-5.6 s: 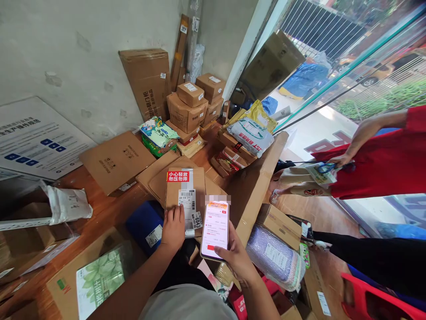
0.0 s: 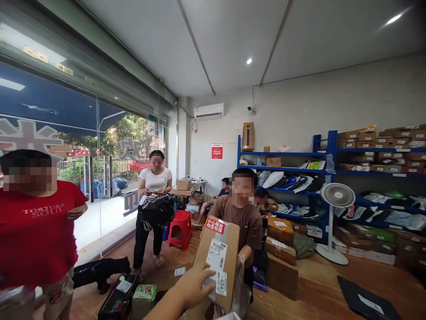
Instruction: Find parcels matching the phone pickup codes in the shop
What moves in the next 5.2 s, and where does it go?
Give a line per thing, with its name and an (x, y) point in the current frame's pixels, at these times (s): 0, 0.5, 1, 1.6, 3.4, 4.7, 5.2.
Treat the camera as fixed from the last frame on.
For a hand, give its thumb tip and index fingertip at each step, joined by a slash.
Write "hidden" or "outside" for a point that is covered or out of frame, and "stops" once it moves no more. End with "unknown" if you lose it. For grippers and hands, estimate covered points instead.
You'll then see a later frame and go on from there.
cardboard box with red fragile sticker: (216, 260) (207, 220) (207, 220) (207, 220) hidden hidden hidden

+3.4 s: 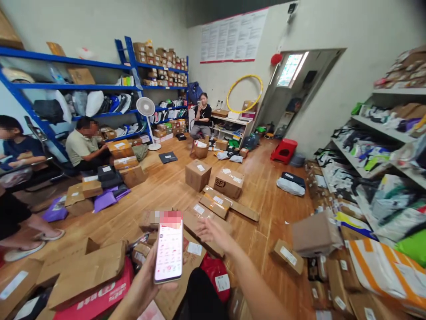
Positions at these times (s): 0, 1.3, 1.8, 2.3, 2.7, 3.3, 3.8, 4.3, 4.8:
smartphone: (169, 250) (260, 170) (259, 166) (244, 165) (244, 163) (245, 161) (246, 159) (258, 157) (279, 151)
left hand: (160, 253)/(157, 240) (261, 168)/(245, 171) (258, 162)/(250, 163) (241, 162)/(236, 162) (239, 160)/(234, 159) (246, 153)/(235, 157) (245, 156)/(236, 155) (261, 158)/(249, 154) (283, 153)/(270, 149)
right hand: (205, 216)/(198, 219) (275, 151)/(267, 146) unknown

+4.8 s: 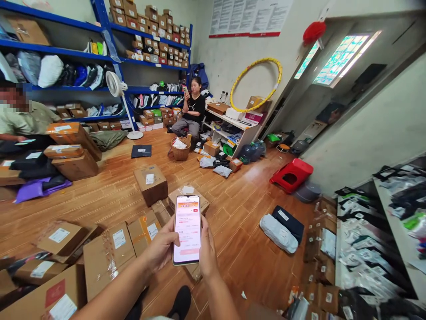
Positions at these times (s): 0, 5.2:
left hand: (181, 247)/(186, 209) outside

